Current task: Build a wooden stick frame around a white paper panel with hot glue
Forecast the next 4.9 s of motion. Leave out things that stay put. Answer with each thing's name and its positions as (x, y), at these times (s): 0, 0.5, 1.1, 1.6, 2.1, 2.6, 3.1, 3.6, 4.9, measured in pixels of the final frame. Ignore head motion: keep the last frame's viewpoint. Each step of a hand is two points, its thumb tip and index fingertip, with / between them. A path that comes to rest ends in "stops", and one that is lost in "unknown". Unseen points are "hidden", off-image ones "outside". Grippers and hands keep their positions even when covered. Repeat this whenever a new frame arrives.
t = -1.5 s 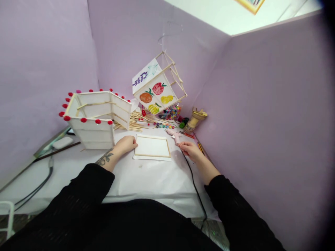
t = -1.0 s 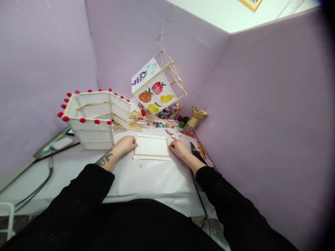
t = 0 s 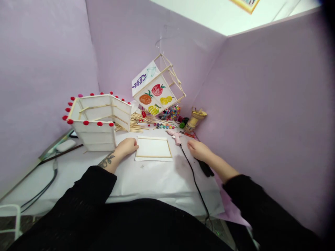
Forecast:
left hand: (137, 146)/(136, 148) (144, 145)/(144, 147) (153, 161)/(153, 155) (150, 155)/(150, 153) (149, 151)/(148, 152) (148, 150)/(148, 152) (154, 154)/(154, 157) (153, 152)/(154, 150) (144, 150)/(145, 151)
right hand: (189, 146)/(188, 151) (171, 169)/(167, 169) (162, 162)/(157, 157) (163, 157)/(160, 153) (161, 151)/(160, 150) (161, 151)/(160, 150) (161, 150)/(159, 146) (159, 153)/(157, 155) (151, 158)/(148, 160)

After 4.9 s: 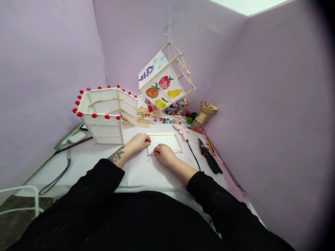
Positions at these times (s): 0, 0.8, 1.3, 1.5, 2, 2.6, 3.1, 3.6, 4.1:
left hand: (150, 144)/(151, 145) (147, 151)/(146, 153) (148, 143)/(148, 144) (148, 144)/(148, 145) (148, 144)/(148, 145) (147, 142)/(148, 142) (155, 144)/(155, 146) (163, 153)/(162, 155) (163, 153)/(163, 156)
right hand: (156, 152)/(154, 155) (156, 153)/(152, 154) (152, 154)/(149, 155) (150, 153)/(148, 156) (150, 153)/(147, 156) (158, 153)/(154, 154) (179, 146)/(176, 145) (175, 151)/(175, 153) (177, 148)/(177, 149)

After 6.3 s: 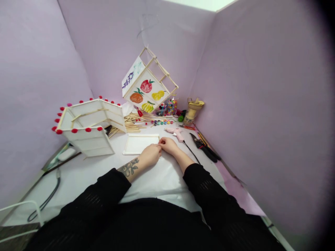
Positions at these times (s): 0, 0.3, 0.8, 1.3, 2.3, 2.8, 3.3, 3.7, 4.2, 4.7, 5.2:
white paper panel with wooden stick frame: (142, 144) (142, 144) (142, 145) (143, 145) (142, 145) (148, 144) stops
left hand: (159, 152)/(159, 154) (160, 152)/(160, 155) (160, 151)/(160, 154) (158, 153)/(160, 155) (151, 154)/(154, 156) (133, 142)/(131, 139) (132, 144)/(133, 142) stops

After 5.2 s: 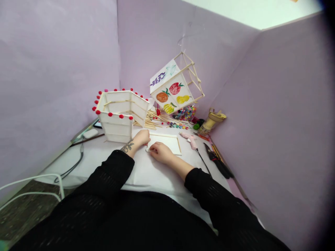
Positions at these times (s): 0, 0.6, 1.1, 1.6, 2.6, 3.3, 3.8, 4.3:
right hand: (152, 152)/(150, 151) (200, 174)/(203, 179) (157, 155)/(154, 154) (151, 152)/(149, 151) (174, 153)/(169, 153) (181, 152)/(178, 154) (186, 144)/(184, 143) (192, 139)/(194, 141)

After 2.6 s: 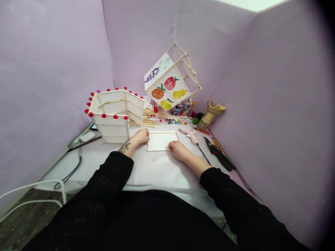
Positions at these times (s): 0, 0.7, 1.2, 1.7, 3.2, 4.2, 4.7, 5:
pink hot glue gun: (190, 135) (190, 135) (190, 135) (196, 135) (188, 158) stops
left hand: (147, 141)/(149, 137) (147, 140)/(149, 136) (149, 136)/(150, 135) (145, 143)/(147, 143) (164, 152)/(164, 151) (164, 152)/(165, 154) stops
right hand: (174, 150)/(169, 151) (181, 148)/(178, 150) (185, 140)/(183, 140) (191, 134)/(194, 136) (187, 166)/(184, 162) (183, 165)/(183, 162) (183, 165)/(182, 162) (184, 165)/(181, 160)

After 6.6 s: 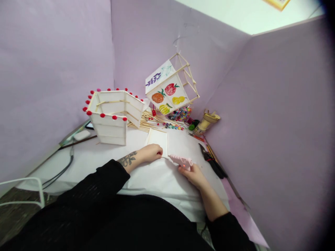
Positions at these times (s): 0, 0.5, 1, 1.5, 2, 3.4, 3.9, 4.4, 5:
white paper panel with wooden stick frame: (158, 142) (158, 143) (159, 142) (163, 140) (169, 140) (159, 140) stops
pink hot glue gun: (182, 161) (187, 147) (186, 145) (197, 156) (197, 144) (187, 159) stops
left hand: (160, 156)/(161, 156) (147, 140)/(147, 134) (157, 141)/(158, 137) (156, 141)/(159, 137) (160, 133)/(160, 128) (166, 144)/(167, 142) (165, 145)/(168, 143) (165, 146)/(167, 144) (166, 149)/(167, 148)
right hand: (179, 168)/(178, 167) (184, 148)/(180, 148) (183, 145)/(180, 145) (192, 161)/(190, 159) (194, 147)/(189, 146) (181, 164)/(180, 162) (179, 164)/(179, 164) (180, 164)/(180, 165) (180, 165)/(181, 167)

